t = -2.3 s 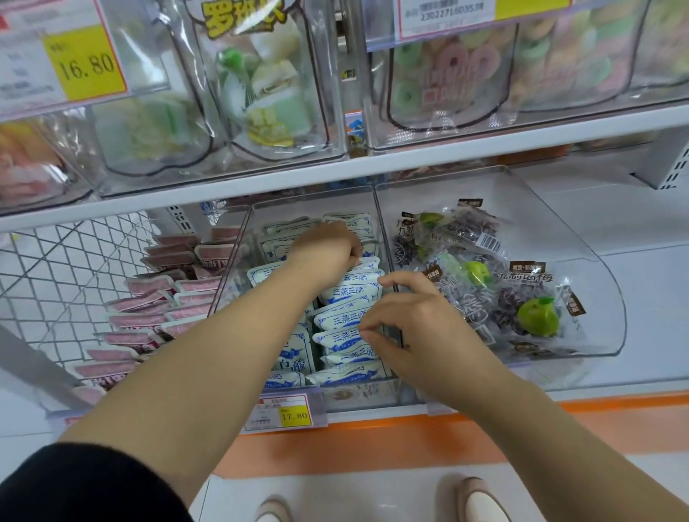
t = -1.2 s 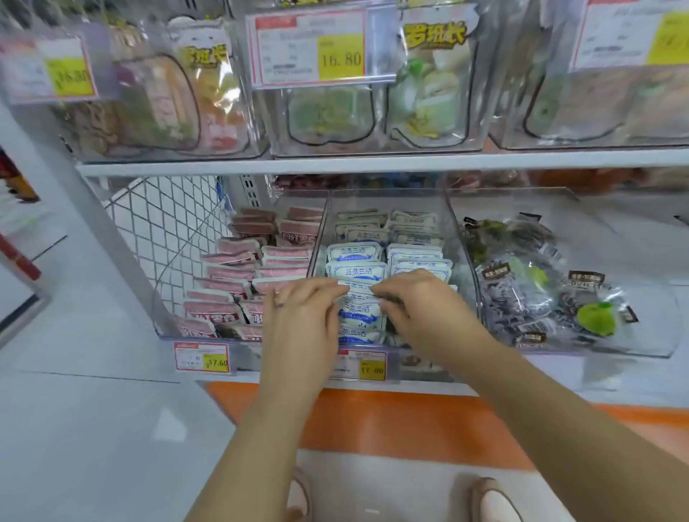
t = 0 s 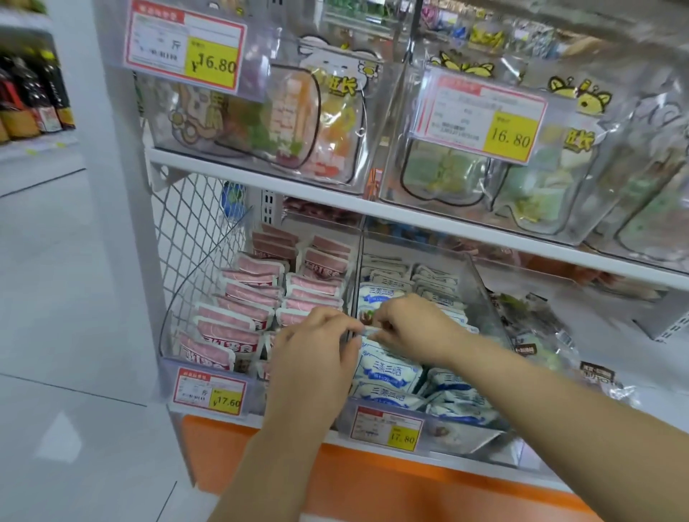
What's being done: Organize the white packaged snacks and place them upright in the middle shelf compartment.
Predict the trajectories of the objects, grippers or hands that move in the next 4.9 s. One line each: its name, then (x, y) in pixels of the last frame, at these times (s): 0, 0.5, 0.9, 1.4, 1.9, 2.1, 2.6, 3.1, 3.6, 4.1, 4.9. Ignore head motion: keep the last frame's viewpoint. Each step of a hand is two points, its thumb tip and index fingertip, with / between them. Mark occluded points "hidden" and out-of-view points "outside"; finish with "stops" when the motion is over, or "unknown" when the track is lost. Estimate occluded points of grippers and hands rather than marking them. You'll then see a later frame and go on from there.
right hand: (368, 330)/(388, 336) (376, 305)/(387, 322) (379, 282)/(377, 289) (398, 291)/(392, 288) (388, 293)/(383, 301) (386, 293)/(383, 301) (371, 279)/(378, 263) (391, 262)/(386, 264) (378, 259)/(383, 256) (379, 266)/(385, 266) (375, 253)/(366, 252)

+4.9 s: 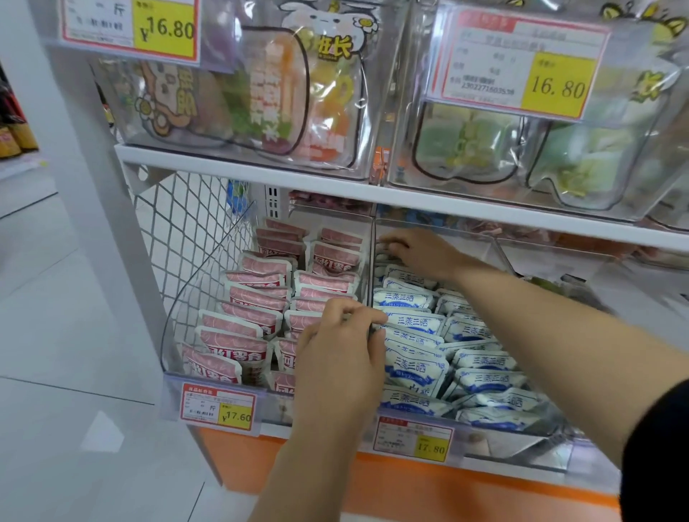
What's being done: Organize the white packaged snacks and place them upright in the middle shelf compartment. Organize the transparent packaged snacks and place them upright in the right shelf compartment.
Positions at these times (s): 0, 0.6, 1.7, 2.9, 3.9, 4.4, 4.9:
left hand: (382, 323)/(390, 314) (381, 325)/(389, 315) (382, 324)/(388, 314) (378, 325)/(388, 318) (379, 328)/(389, 320) (421, 385)/(432, 373) (679, 427)/(676, 396)
right hand: (388, 242)/(379, 242) (397, 286)/(400, 283) (384, 282)/(379, 281) (391, 315)/(417, 322) (413, 371)/(396, 376) (524, 401)/(506, 395) outside/(687, 457)

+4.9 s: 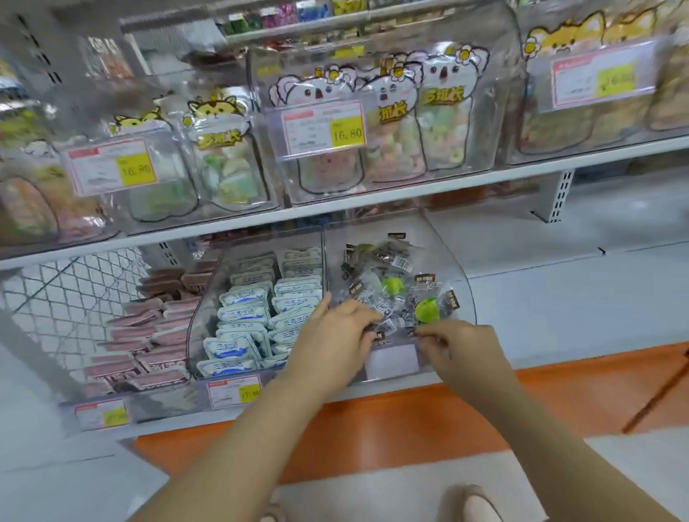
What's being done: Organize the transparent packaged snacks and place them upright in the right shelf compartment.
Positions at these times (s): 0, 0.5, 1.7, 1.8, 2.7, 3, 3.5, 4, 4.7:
clear plum snack packet with green fruit print: (428, 305) (428, 305) (427, 273) (437, 278) (512, 264) (511, 264) (505, 264) stops
clear plum snack packet with green fruit print: (382, 293) (382, 293) (382, 293) (382, 293) (382, 293) (399, 287) (416, 287) (416, 296) (426, 314)
left hand: (376, 320)/(386, 301) (379, 308)/(376, 318) (431, 267)/(427, 243) (442, 274)/(444, 252) (455, 311)/(450, 295) (428, 285)/(434, 278) (411, 268)/(417, 261) (411, 284)/(423, 278) (421, 335)/(433, 307)
right hand: (424, 340)/(411, 338) (432, 336)/(428, 309) (476, 282)/(503, 239) (459, 280)/(474, 235) (523, 264)/(535, 262) (520, 262)/(534, 260) (513, 263)/(525, 259) (511, 264)/(520, 264) (510, 266)/(521, 266)

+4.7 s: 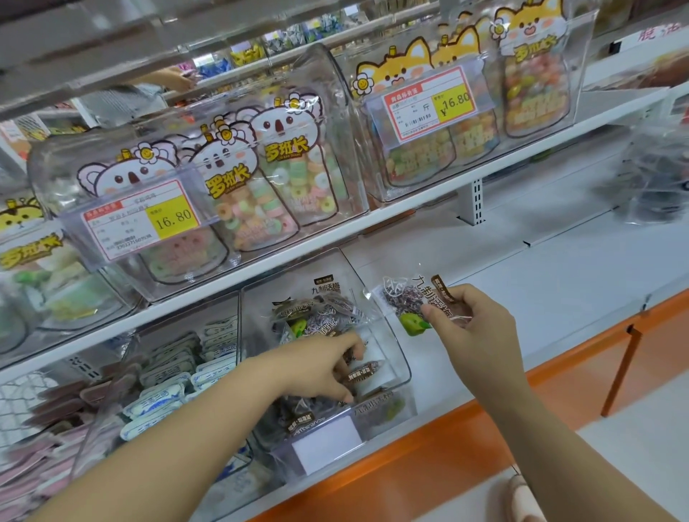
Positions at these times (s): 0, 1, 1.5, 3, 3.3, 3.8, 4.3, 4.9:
clear plum snack packet with green fruit print: (418, 301) (414, 302) (415, 300) (412, 298) (412, 298) (411, 297) (388, 293) (346, 349)
clear plum snack packet with green fruit print: (361, 368) (361, 367) (366, 379) (366, 387) stops
clear plum snack packet with green fruit print: (328, 321) (328, 321) (328, 321) (339, 317) (347, 344) (348, 339) (352, 340) (313, 335)
left hand: (355, 399)/(365, 360) (357, 357)/(355, 365) (383, 371)/(386, 331) (363, 347)/(354, 334) (355, 333)/(346, 340) (349, 322)/(357, 315) (346, 354)/(351, 313) (331, 343)/(317, 340)
right hand: (421, 303)/(428, 304) (417, 301)/(424, 302) (418, 299)/(423, 299) (411, 298)/(418, 298) (412, 297)/(420, 297) (412, 298)/(418, 296) (397, 295)/(397, 284) (374, 349)/(362, 348)

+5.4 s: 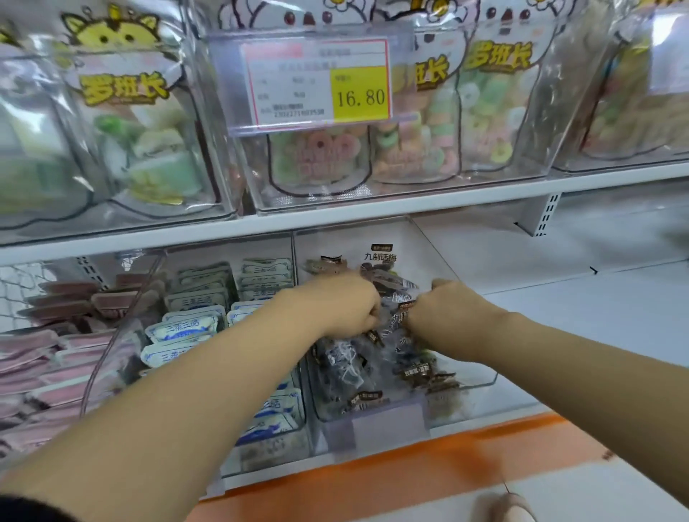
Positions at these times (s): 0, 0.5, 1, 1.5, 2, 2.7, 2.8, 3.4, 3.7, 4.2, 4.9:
clear plum snack packet with green fruit print: (344, 363) (346, 351) (348, 340) (350, 294) (394, 333) (386, 365) (370, 374) (357, 378) (366, 387) (367, 387) (357, 379)
clear plum snack packet with green fruit print: hidden hidden hidden hidden hidden (355, 330) (355, 330) (355, 330) (345, 331) (379, 332) (445, 304)
left hand: (383, 317)/(374, 323) (362, 334)/(375, 311) (310, 343)/(316, 311) (352, 330)/(344, 285) (379, 338)/(392, 308) (354, 368)/(352, 374) (347, 366)/(347, 371) (354, 377)/(361, 356) (347, 394)/(363, 377) (351, 388)/(360, 378) (403, 341)/(365, 311)
right hand: (429, 311)/(424, 328) (420, 327)/(422, 317) (342, 355)/(350, 333) (357, 322)/(361, 310) (398, 332)/(402, 290) (394, 371)/(403, 359) (380, 381)/(379, 372) (355, 387)/(375, 417) (342, 344)/(353, 323) (422, 314)/(395, 305) (476, 282)/(494, 299)

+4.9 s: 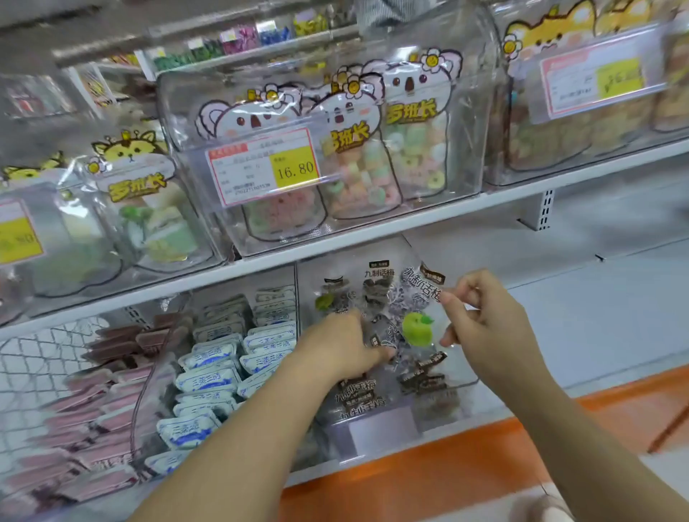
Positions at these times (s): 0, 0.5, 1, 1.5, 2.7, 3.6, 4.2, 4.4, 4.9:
clear plum snack packet with green fruit print: (415, 312) (417, 305) (394, 340) (363, 358) (234, 331) (233, 325) (237, 324) (241, 324) (234, 325)
clear plum snack packet with green fruit print: (371, 339) (348, 337) (335, 327) (342, 351) (230, 335) (228, 329) (232, 329) (236, 329) (230, 330)
clear plum snack packet with green fruit print: (336, 301) (336, 301) hidden hidden (347, 309) (346, 315) stops
left hand: (393, 349)/(360, 325) (334, 338)/(339, 333) (325, 297)/(330, 283) (348, 318)/(343, 300) (220, 314)/(217, 303) (211, 310)/(213, 300) (218, 309)/(216, 299) (222, 310)/(221, 298) (216, 310)/(217, 299)
right hand: (441, 289)/(454, 303) (445, 294)/(435, 277) (409, 305)/(399, 303) (369, 318)/(364, 319) (367, 335)/(361, 340) (345, 308)/(337, 311) (369, 351)/(318, 314) (367, 354)/(317, 314) (367, 362)/(313, 317)

